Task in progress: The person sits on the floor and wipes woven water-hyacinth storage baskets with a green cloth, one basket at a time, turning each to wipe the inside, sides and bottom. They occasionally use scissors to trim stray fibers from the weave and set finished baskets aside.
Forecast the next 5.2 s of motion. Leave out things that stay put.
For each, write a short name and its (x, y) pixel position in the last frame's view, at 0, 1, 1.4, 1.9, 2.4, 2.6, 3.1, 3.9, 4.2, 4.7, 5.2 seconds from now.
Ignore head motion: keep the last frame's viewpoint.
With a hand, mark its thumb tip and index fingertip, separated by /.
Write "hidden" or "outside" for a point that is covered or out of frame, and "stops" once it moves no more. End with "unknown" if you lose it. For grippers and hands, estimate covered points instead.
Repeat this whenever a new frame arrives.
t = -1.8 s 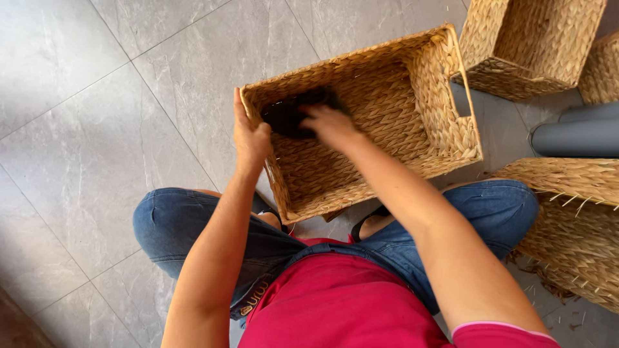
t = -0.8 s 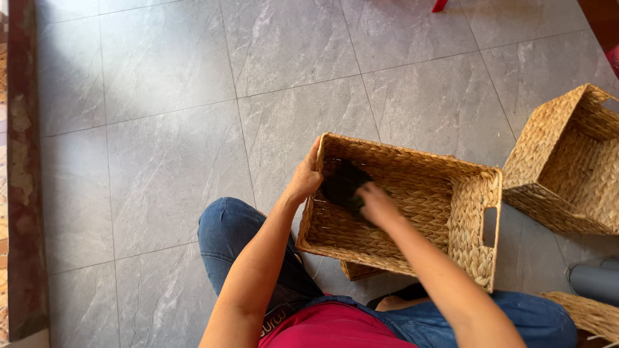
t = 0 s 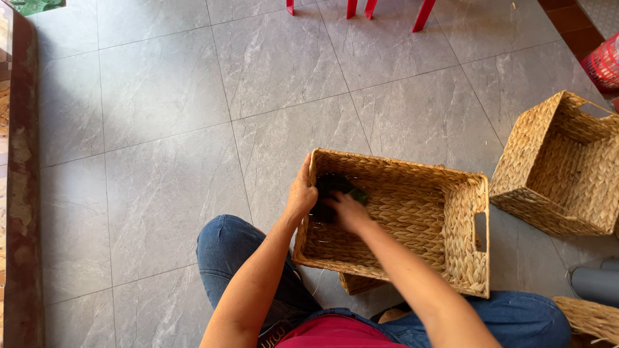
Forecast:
large woven basket: (392, 220) (394, 223) (394, 221) (398, 220) (400, 223) (402, 223) (398, 219) (401, 220) stops
green cloth: (335, 196) (345, 228) (392, 246) (374, 249) (369, 250) (340, 244) (413, 255) (420, 243) (381, 242) (394, 222) (367, 209)
left hand: (307, 188)/(307, 153) (312, 193)/(311, 157) (313, 192)/(311, 156) (316, 191)/(315, 157) (318, 190)/(317, 156) (318, 190)/(318, 157) (320, 190)/(318, 156) (322, 189)/(319, 156) (322, 190)/(320, 156) (321, 191)/(319, 158) (323, 193)/(323, 162)
right hand: (334, 217)/(321, 199) (369, 246)/(357, 235) (392, 264)/(385, 250) (396, 259)/(382, 250) (364, 253)/(366, 253) (343, 254)/(332, 251) (420, 253)/(423, 248) (436, 243)/(430, 234) (371, 235)/(383, 235) (421, 226)/(413, 210) (377, 208)/(378, 203)

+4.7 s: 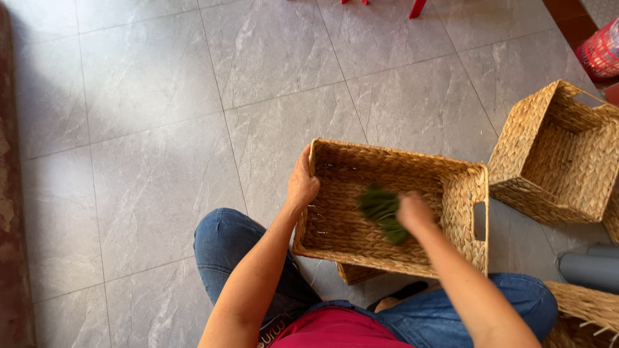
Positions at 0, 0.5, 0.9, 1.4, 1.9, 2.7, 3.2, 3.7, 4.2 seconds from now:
green cloth: (383, 211) (356, 198) (369, 196) (402, 197) (402, 209) stops
black-handled knife: hidden hidden hidden hidden outside (502, 275) (414, 226) (389, 223) (381, 222)
left hand: (309, 178)/(308, 144) (311, 181)/(312, 148) (311, 182)/(313, 148) (314, 179)/(314, 149) (315, 181)/(320, 151) (355, 217)/(361, 208) (363, 230)/(364, 220) (353, 214)/(356, 213) (354, 210)/(357, 211)
right hand: (410, 214)/(403, 199) (367, 196)/(367, 192) (387, 199)/(376, 188) (405, 218)/(403, 195) (603, 300)/(602, 293) unknown

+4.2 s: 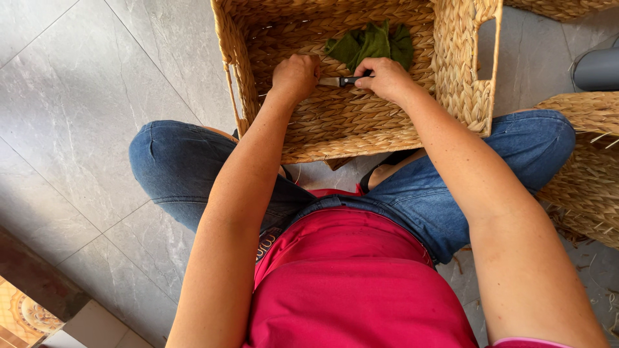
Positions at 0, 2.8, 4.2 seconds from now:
large woven basket: (355, 65) (353, 71) (354, 40)
green cloth: (371, 46) (371, 46) (396, 13)
left hand: (310, 75)/(315, 74) (234, 30)/outside (230, 3)/outside
right hand: (358, 86)/(359, 80) outside (408, 25)/outside

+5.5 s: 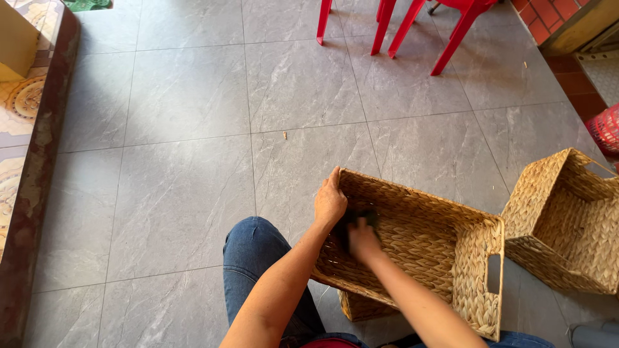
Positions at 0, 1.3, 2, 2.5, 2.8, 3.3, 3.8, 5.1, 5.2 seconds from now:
green cloth: (356, 226) (357, 264) (335, 262) (420, 283) (361, 269) (408, 259) (352, 230) (381, 224) (400, 228)
right hand: (353, 240)/(346, 222) (374, 281)/(370, 258) (325, 268)/(321, 259) (432, 286)/(426, 277) (357, 270)/(354, 257) (417, 252)/(413, 234) (358, 231)/(356, 211) (381, 239)/(370, 220) (399, 246)/(388, 226)

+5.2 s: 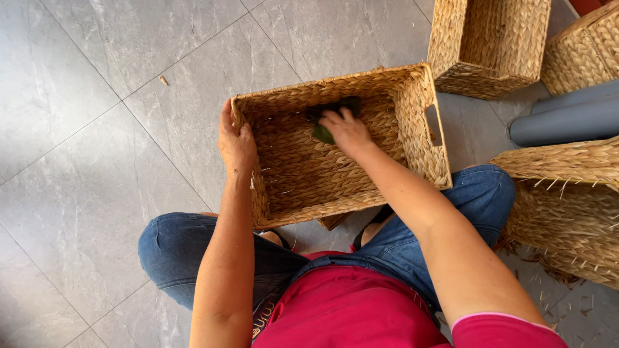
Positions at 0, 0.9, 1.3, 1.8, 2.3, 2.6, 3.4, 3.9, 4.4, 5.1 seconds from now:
large woven basket: (340, 145) (356, 136) (355, 131) (358, 132) (361, 124) (362, 125) (361, 128) (358, 131) (360, 135) (376, 138)
green cloth: (333, 118) (294, 162) (369, 144) (364, 146) (362, 151) (284, 191) (291, 194) (377, 177) (391, 148) (553, 84)
left hand: (244, 126)/(228, 99) (255, 121)/(236, 95) (254, 120)/(230, 96) (256, 120)/(233, 96) (257, 114)/(234, 91) (258, 114)/(234, 91) (258, 117)/(235, 93) (258, 117)/(234, 93) (267, 125)/(249, 114) (324, 128)/(329, 131)
right hand: (339, 136)/(320, 121) (301, 182)/(281, 175) (367, 153)/(360, 137) (297, 149)/(290, 147) (357, 151)/(354, 130) (290, 197)/(271, 174) (303, 198)/(292, 188) (384, 180)/(369, 174) (392, 146)/(383, 131) (568, 91)/(580, 66)

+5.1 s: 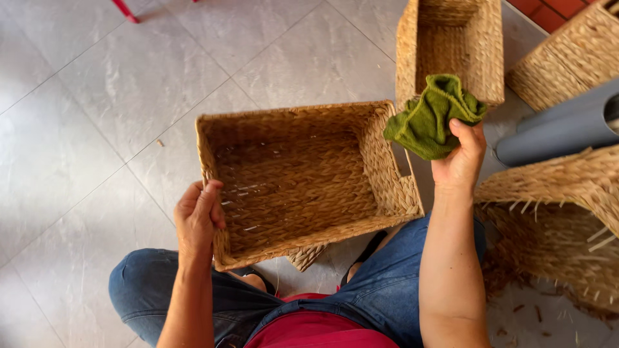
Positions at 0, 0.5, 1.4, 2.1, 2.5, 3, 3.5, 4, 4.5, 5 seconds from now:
large woven basket: (308, 182) (257, 77) (305, 45) (302, 20) stops
green cloth: (434, 118) (477, 121) (478, 96) (486, 104) (408, 141) (382, 158) (412, 98) (414, 117) (381, 182) (357, 189)
small woven basket: (306, 256) (306, 256) (306, 256) (306, 256) (309, 182) (308, 180) (336, 146) (336, 152) (229, 215) (20, 260)
medium woven basket: (451, 50) (451, 50) (451, 50) (451, 50) (451, 50) (451, 50) (451, 50) (433, 59) (422, 107) (361, 165)
left hand: (210, 184)/(221, 186) (201, 77)/(211, 86) (323, 44)/(332, 19) (237, 175)/(239, 180) (258, 179)/(270, 178) (249, 176)/(264, 171) (241, 142)/(258, 141) (235, 144)/(255, 146) (115, 205)/(149, 199) outside
right hand: (454, 123)/(462, 97) (499, 129)/(510, 100) (499, 101)/(509, 78) (506, 104)/(511, 87) (405, 135)/(409, 116) (374, 146)/(380, 130) (416, 79)/(429, 63) (411, 96)/(425, 87) (371, 160)/(382, 148) (377, 162)/(373, 151)

